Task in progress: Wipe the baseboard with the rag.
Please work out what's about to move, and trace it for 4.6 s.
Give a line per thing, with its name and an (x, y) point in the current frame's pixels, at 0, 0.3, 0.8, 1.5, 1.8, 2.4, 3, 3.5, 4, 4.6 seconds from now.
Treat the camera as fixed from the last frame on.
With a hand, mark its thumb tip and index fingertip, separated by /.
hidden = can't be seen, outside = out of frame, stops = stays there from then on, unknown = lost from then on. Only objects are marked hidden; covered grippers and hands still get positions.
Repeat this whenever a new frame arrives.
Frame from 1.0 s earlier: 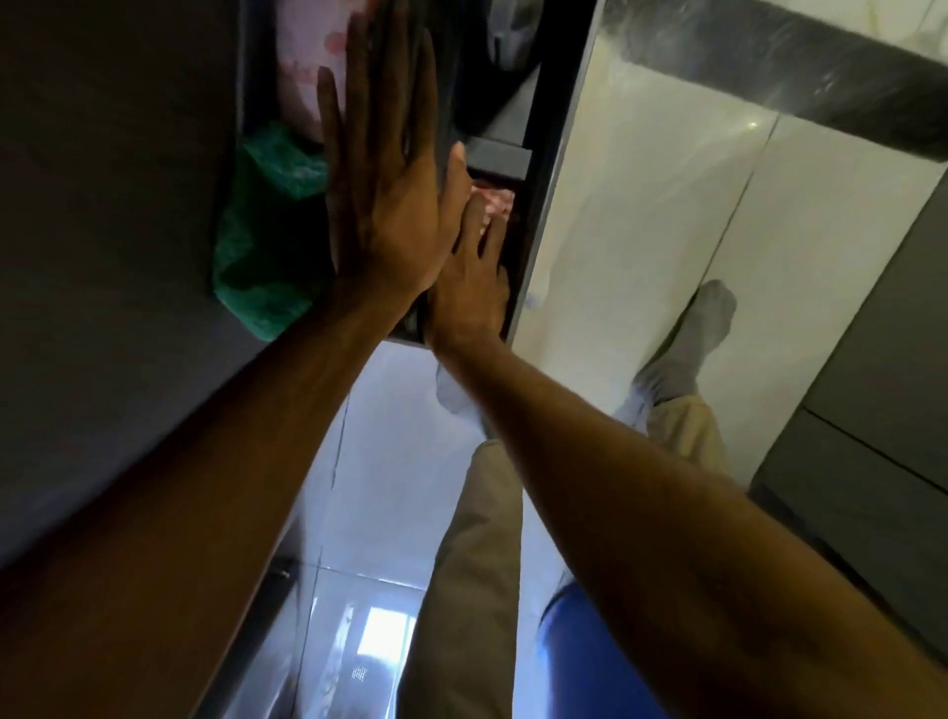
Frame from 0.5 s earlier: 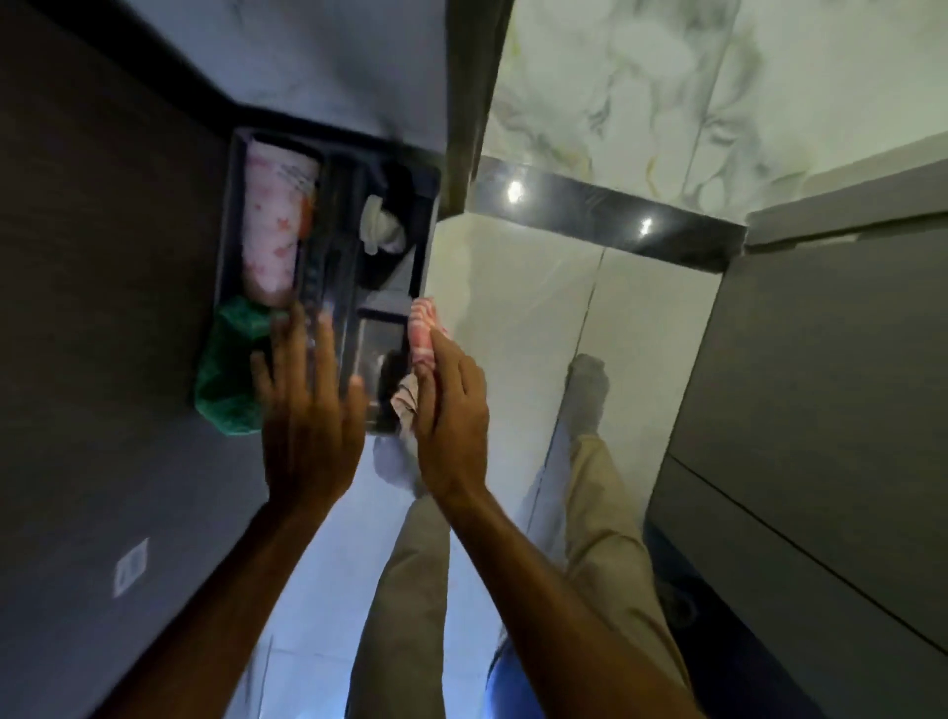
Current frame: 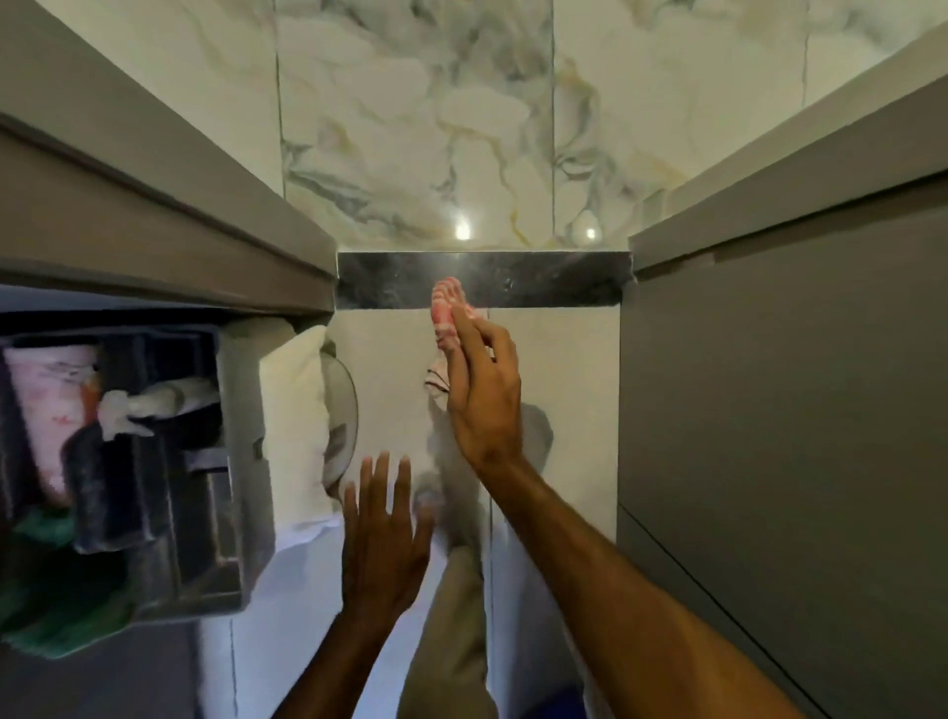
red and white checkered rag: (447, 326) (457, 313) (443, 290) (404, 251) (385, 310) (413, 288) (424, 260) (514, 286) (543, 281) (568, 254)
left hand: (438, 486)/(410, 477) (438, 382)/(414, 356) (405, 366)/(392, 344) (389, 341)/(369, 320) (377, 349)/(354, 329) (376, 348)/(357, 325) (386, 348)/(369, 325) (423, 343)/(405, 318) (455, 335)/(443, 306) (467, 333)/(458, 302)
right hand: (454, 335)/(467, 307) (466, 319)/(470, 306) (438, 318)/(439, 291) (388, 275)/(396, 244) (396, 336)/(382, 311) (411, 317)/(408, 288) (406, 281)/(417, 250) (487, 291)/(519, 277) (521, 286)/(548, 269) (552, 262)/(576, 241)

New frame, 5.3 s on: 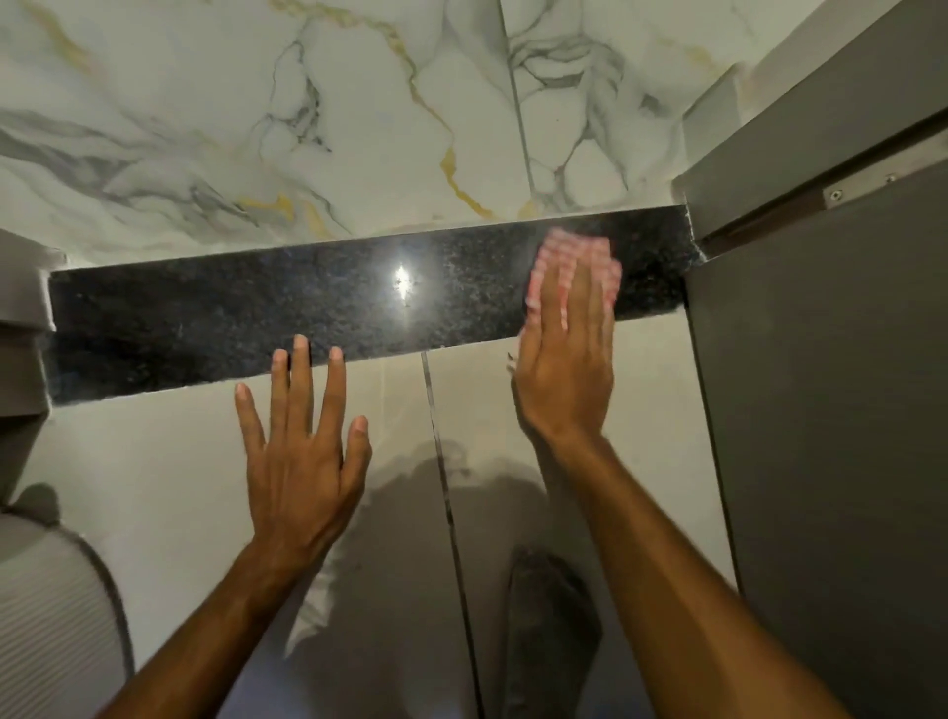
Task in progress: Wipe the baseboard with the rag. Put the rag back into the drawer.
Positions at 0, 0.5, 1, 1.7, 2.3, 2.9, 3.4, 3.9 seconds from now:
red and white checkered rag: (573, 274) (458, 293) (274, 290) (209, 321) (152, 288) (138, 297) (199, 255) (269, 649)
left hand: (353, 415)/(324, 349) (333, 422)/(299, 359) (250, 453)/(210, 404) (179, 502)/(110, 458) (169, 503)/(106, 466) (188, 487)/(117, 452) (207, 474)/(125, 440) outside
right hand: (549, 311)/(585, 256) (436, 346)/(463, 286) (283, 360)/(265, 288) (211, 386)/(189, 319) (142, 359)/(121, 283) (145, 371)/(118, 296) (184, 324)/(185, 247) outside/(247, 611)

